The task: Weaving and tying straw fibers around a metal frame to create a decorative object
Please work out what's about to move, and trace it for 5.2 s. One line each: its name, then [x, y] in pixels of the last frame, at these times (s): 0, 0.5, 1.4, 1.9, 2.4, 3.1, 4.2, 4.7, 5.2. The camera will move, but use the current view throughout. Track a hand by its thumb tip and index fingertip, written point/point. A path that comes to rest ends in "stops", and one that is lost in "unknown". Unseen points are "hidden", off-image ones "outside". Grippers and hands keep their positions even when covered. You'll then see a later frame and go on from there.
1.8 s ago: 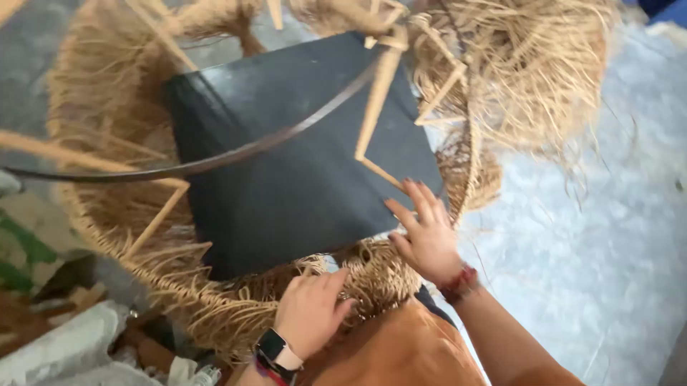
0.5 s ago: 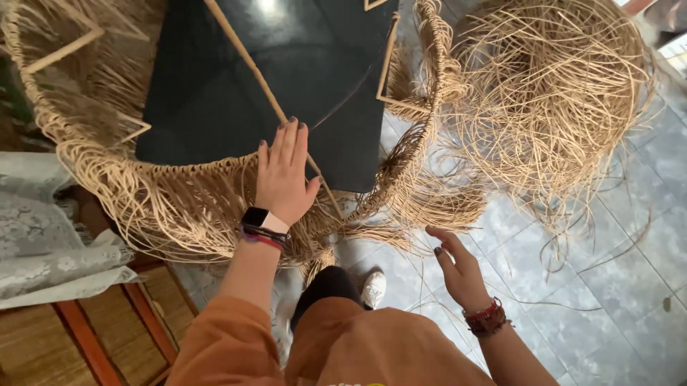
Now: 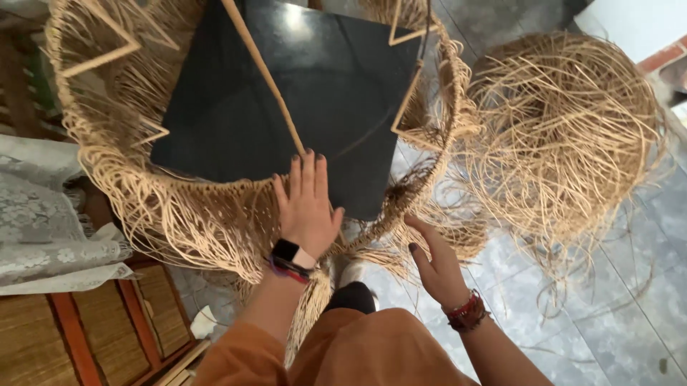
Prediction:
round metal frame with straw fringe: [258, 102] [253, 82] [331, 141] [349, 177] [513, 133] stops
long straw strand: hidden hidden hidden hidden hidden hidden hidden [573, 176] outside
left hand: [341, 210]/[321, 157] [331, 172]/[332, 148] [341, 242]/[342, 234] [330, 277]/[316, 263] [426, 353]/[421, 333] [522, 383]/[520, 367] outside/[686, 189] [657, 203]/[653, 196] outside
right hand: [414, 243]/[405, 218] [368, 181]/[358, 140] [439, 223]/[421, 202] [465, 271]/[444, 260] [550, 349]/[534, 332] [660, 370]/[639, 357] outside/[675, 192] [577, 181]/[566, 172] outside

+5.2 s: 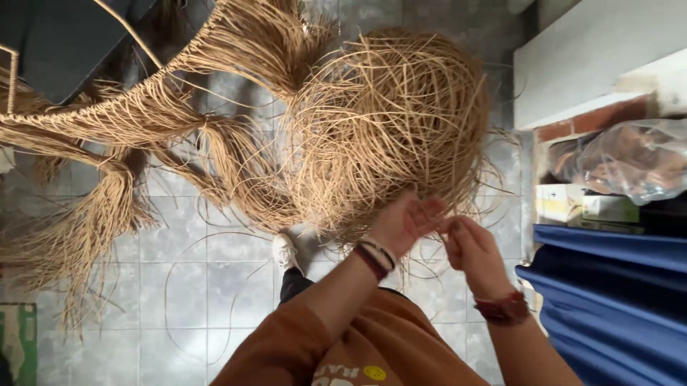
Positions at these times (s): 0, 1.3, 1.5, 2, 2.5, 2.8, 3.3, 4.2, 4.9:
long straw strand: [442, 225] [413, 208] [417, 208] [416, 198] [331, 229] [375, 162] [349, 222] [363, 195] [333, 199]
left hand: [416, 186]/[428, 202] [359, 254]/[358, 271] [354, 251]/[359, 255] [363, 293]/[360, 294] [288, 224]/[307, 228] [324, 293]/[333, 291] [343, 222]/[350, 223] [385, 235]/[398, 228] [278, 197]/[301, 190]
right hand: [457, 226]/[440, 229] [401, 210]/[399, 225] [420, 209]/[405, 233] [412, 201]/[389, 206] [376, 219]/[352, 227] [402, 158]/[379, 164] [387, 219]/[369, 216] [373, 218]/[379, 194] [376, 225]/[384, 256]

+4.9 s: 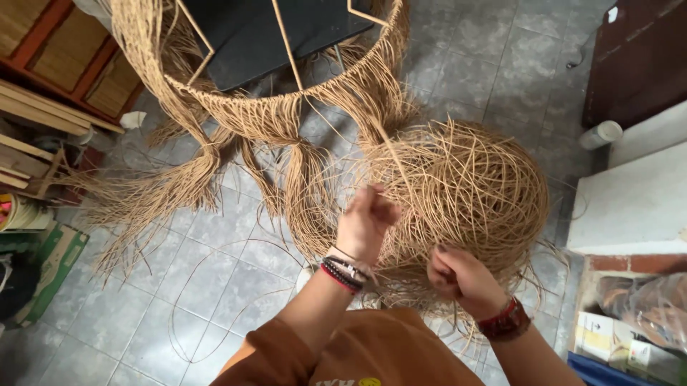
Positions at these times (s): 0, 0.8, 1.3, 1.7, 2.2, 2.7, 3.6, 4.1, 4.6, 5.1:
long straw strand: [413, 209] [429, 228] [379, 201] [406, 236] [380, 229] [388, 254] [343, 240] [249, 258] [177, 255] [160, 243]
left hand: [374, 191]/[392, 193] [393, 235]/[401, 255] [379, 193]/[394, 208] [400, 263]/[405, 282] [356, 190]/[379, 184] [376, 222]/[400, 226] [232, 276]/[238, 259] [160, 304]/[172, 286] [107, 294]/[126, 278] [92, 310]/[107, 276]
right hand: [438, 245]/[437, 273] [422, 235]/[399, 239] [404, 258]/[393, 266] [408, 208]/[385, 213] [404, 246]/[387, 257] [399, 262]/[383, 279] [458, 253]/[448, 250] [340, 258]/[340, 260] [240, 253]/[252, 261] [211, 241]/[225, 249]

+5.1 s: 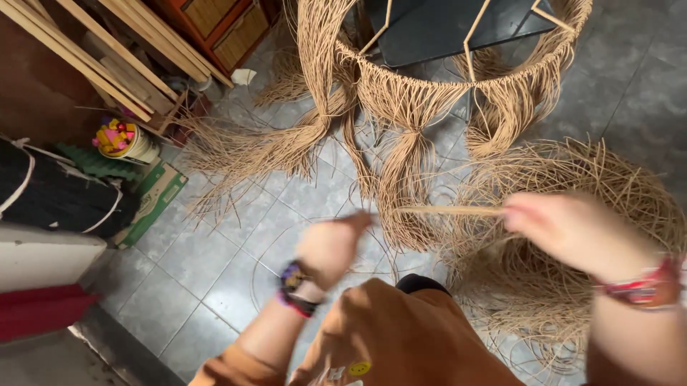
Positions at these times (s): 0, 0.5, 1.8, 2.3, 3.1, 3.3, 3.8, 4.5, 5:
long straw strand: [440, 210] [444, 219] [443, 30] [424, 0] outside outside outside outside outside
left hand: [360, 259]/[370, 230] [400, 235]/[399, 215] [390, 18]/[395, 15] outside outside outside outside outside/[421, 1] [426, 18]/[427, 23]
right hand: [507, 221]/[504, 230] [486, 227]/[471, 215] [509, 46]/[492, 35] [480, 28]/[477, 26] outside outside [442, 10]/[443, 1] outside outside

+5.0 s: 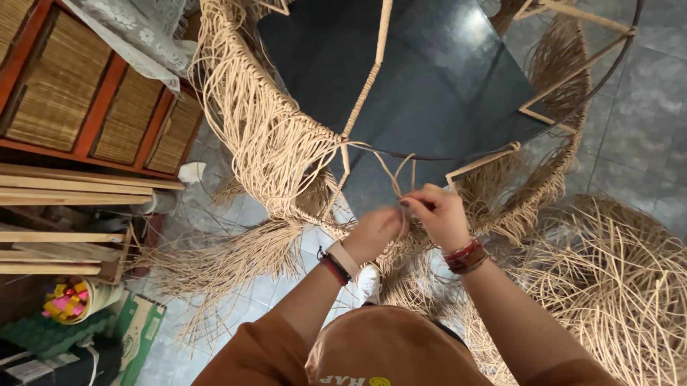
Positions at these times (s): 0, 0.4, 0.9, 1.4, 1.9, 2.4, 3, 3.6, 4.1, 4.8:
long straw strand: [397, 188] [396, 192] [393, 184] [398, 195] [394, 181] [380, 183] [371, 180] [373, 180] [365, 185] [364, 190]
left hand: [399, 231]/[400, 231] [409, 272]/[404, 277] [390, 218]/[390, 213] [428, 280]/[427, 290] [403, 224]/[404, 235] [389, 269]/[391, 272] [372, 268]/[361, 268] [375, 257]/[369, 256] [366, 240]/[364, 234] [357, 199]/[371, 201]
right hand: [404, 200]/[403, 199] [396, 200]/[394, 200] [395, 209]/[391, 200] [407, 207]/[391, 197] [401, 203]/[386, 194] [393, 203]/[375, 190] [390, 204]/[375, 190] [385, 203]/[374, 193] [375, 201]/[365, 191] [369, 202]/[358, 196]

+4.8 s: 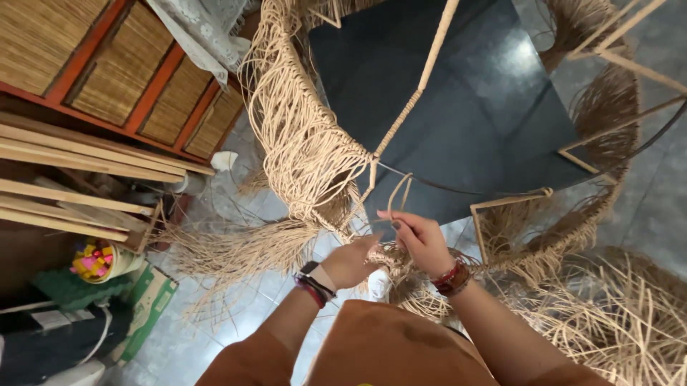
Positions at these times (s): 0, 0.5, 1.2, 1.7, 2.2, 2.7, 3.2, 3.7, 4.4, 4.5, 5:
long straw strand: [390, 209] [396, 193] [393, 176] [381, 196] [348, 208] hidden hidden hidden hidden hidden hidden
left hand: [381, 217]/[395, 221] [353, 137]/[361, 156] [351, 91]/[355, 118] [335, 206]/[341, 230] [290, 235]/[296, 248] [501, 306]/[499, 318] outside outside outside outside outside
right hand: [393, 221]/[382, 214] [412, 223]/[408, 216] [400, 232]/[388, 232] [403, 196]/[408, 190] [383, 180]/[389, 162] [498, 338]/[513, 315] outside outside outside outside outside

